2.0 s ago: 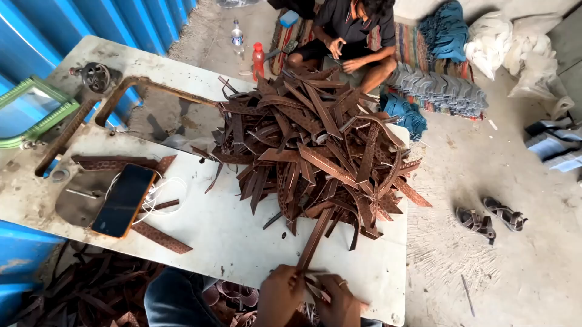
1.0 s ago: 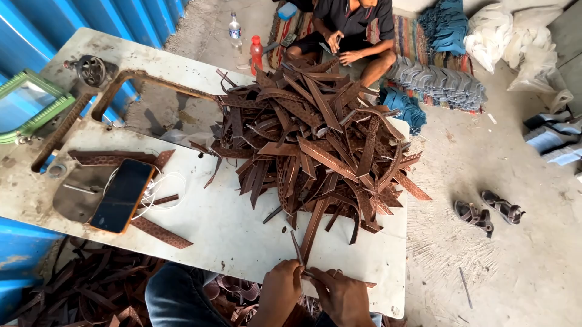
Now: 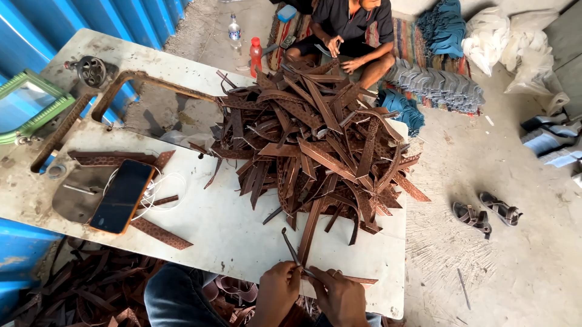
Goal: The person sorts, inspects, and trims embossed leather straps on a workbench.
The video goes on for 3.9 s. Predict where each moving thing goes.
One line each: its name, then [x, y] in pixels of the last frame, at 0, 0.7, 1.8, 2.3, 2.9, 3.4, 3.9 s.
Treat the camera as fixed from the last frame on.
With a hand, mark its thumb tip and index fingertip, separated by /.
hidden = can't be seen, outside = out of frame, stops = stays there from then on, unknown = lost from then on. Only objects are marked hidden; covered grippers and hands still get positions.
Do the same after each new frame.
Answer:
left hand: [299, 268]/[297, 269] [297, 271]/[294, 272] [299, 275]/[290, 275] [294, 278]/[290, 272] [288, 273]/[284, 275] [290, 281]/[292, 276] [286, 277]/[285, 273]

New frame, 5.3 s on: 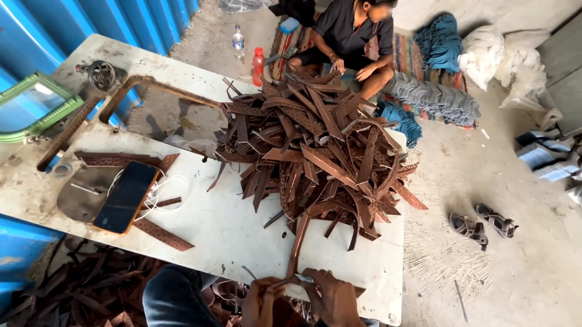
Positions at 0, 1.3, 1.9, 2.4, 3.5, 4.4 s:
small red-handled thread snips: [306, 280] hidden [331, 178] [314, 260] [320, 284] [323, 277]
brown embossed leather strap: [326, 164] [326, 164] [325, 167] [290, 249] [307, 255] [309, 256]
right hand: [305, 283]/[306, 270] [311, 289]/[304, 278] [337, 187]/[335, 174] [305, 259]/[305, 244] [314, 285]/[317, 277] [324, 283]/[324, 266]

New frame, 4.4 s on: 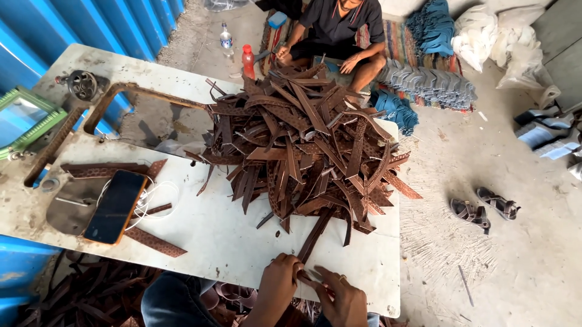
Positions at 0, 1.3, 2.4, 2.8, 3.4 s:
small red-handled thread snips: [317, 278] [307, 273] stops

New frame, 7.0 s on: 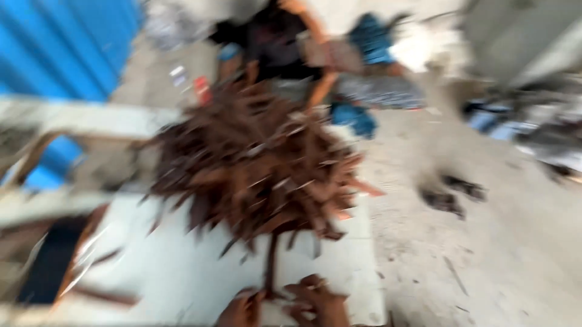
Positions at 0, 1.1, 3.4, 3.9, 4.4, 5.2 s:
small red-handled thread snips: hidden [250, 301] hidden [276, 284] [255, 301] [244, 297]
brown embossed leather strap: [270, 277] [240, 285] hidden hidden hidden hidden
brown embossed leather strap: [291, 174] [291, 174] [272, 285] [221, 282] stops
left hand: [260, 302]/[255, 299] [230, 301]/[227, 303] unknown
right hand: [287, 320]/[284, 299] [248, 306]/[249, 292] [281, 300]/[285, 291] [272, 291]/[272, 273] [243, 305]/[246, 301] [251, 303]/[247, 289]

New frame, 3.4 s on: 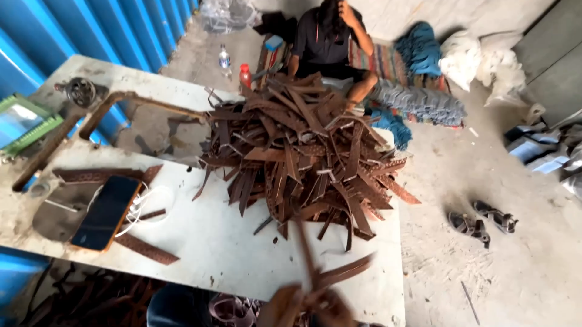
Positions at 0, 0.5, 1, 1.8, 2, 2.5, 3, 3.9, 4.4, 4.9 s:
small red-handled thread snips: hidden [325, 280] [303, 291] [296, 284] [295, 282] [295, 283] [291, 280] stops
brown embossed leather strap: [314, 280] [281, 262] [285, 262] [285, 264] [285, 265] [282, 265] [282, 264] [278, 263] [282, 269] [282, 267]
right hand: [316, 297]/[321, 289] [320, 286]/[323, 268] [291, 291]/[293, 288] [302, 292]/[301, 277] [300, 291]/[299, 279] [300, 290]/[298, 277] [297, 286]/[297, 276] [294, 283]/[294, 272] [297, 287]/[296, 278] [294, 287]/[293, 279]

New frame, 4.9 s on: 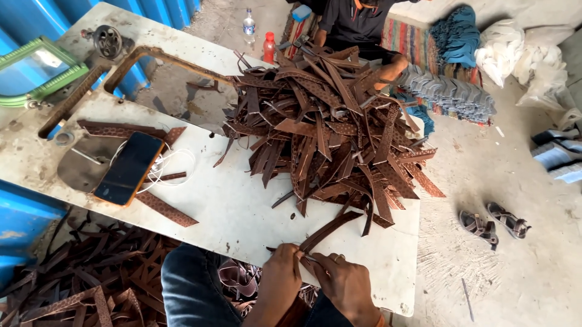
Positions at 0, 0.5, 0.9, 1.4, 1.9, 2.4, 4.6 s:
small red-handled thread snips: [312, 259] [315, 260] [313, 259] [312, 263] [311, 264] [311, 261] [340, 264]
left hand: [298, 252]/[296, 253] [291, 250]/[291, 254] [291, 252]/[292, 254] [290, 249]/[292, 254] [294, 253]/[289, 252] [284, 256]/[280, 246] unknown
right hand: [315, 266]/[314, 258] [314, 264]/[316, 254] [314, 263]/[315, 254] [311, 265]/[312, 258] [310, 267]/[313, 258] [310, 263]/[312, 254] [339, 268]/[338, 249]

